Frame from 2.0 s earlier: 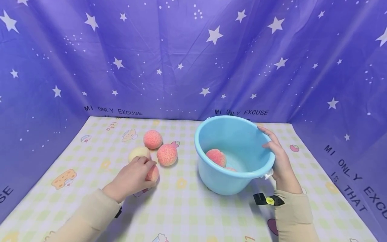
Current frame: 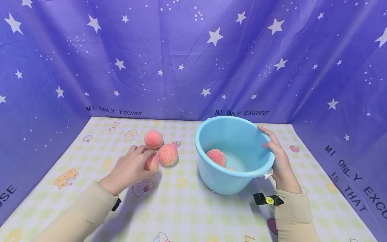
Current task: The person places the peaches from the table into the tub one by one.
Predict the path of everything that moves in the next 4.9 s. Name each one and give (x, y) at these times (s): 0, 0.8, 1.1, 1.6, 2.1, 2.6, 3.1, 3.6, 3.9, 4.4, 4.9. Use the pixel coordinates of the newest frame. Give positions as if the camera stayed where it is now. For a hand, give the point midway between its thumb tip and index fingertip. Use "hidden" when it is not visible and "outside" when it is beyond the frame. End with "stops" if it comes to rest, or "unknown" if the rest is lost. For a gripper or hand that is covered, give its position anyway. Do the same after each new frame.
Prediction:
pink and yellow peach: (150, 162) (159, 150) (162, 146) (167, 141) (171, 139) (175, 136) (181, 131) (188, 128) (191, 125) (197, 122) (202, 124)
left hand: (159, 163) (169, 149) (170, 146) (175, 143) (179, 140) (183, 137) (190, 132) (197, 127) (200, 124) (207, 121) (212, 124)

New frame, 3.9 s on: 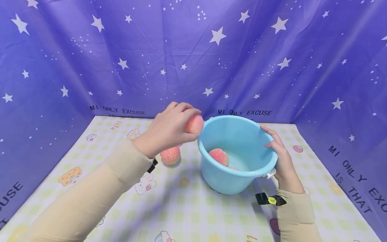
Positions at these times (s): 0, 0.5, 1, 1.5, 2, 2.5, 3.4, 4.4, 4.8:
pink and yellow peach: (193, 124) (199, 122) (205, 123) (215, 126) (221, 128) (227, 129) (234, 132) (235, 157) (235, 157)
left hand: (203, 124) (209, 121) (215, 124) (224, 127) (232, 129) (237, 129) (245, 133) (245, 136) (236, 130)

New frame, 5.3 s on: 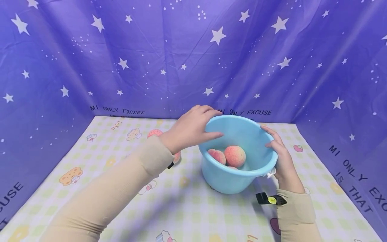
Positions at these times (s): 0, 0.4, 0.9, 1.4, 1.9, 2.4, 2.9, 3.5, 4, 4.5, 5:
left hand: (227, 125) (218, 123) (206, 123) (195, 125) (190, 131) (187, 135) (184, 140) (183, 146) (183, 148) (184, 150) (186, 153)

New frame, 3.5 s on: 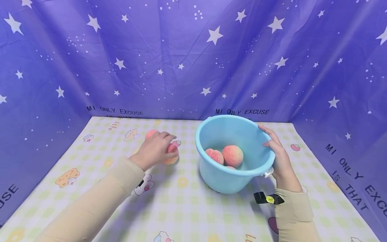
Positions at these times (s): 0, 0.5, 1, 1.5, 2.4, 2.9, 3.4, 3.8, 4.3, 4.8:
left hand: (180, 146) (181, 148) (182, 150) stops

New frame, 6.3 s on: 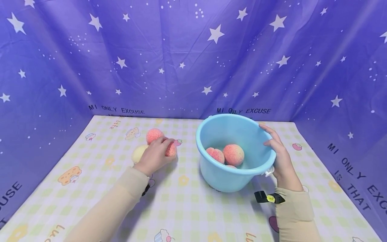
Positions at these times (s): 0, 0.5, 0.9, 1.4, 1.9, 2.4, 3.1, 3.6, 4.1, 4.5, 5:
speckled pink peach: (168, 150) (168, 149) (169, 148) (169, 147) (170, 146) (170, 145) (170, 142) (172, 138) (172, 133) (172, 130) (174, 127)
left hand: (179, 149) (180, 148) (180, 149) (181, 148) (181, 147) (182, 146) (182, 143) (184, 138) (183, 133) (183, 130) (185, 126)

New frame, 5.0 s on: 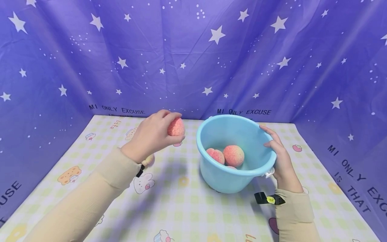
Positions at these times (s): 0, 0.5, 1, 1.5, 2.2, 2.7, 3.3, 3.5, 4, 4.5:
speckled pink peach: (175, 128) (177, 126) (182, 124) (188, 125) (196, 125) (206, 126) (213, 126) (215, 126) (222, 129) (231, 131)
left hand: (186, 126) (188, 124) (193, 122) (200, 124) (209, 124) (218, 125) (226, 125) (228, 125) (235, 129) (243, 131)

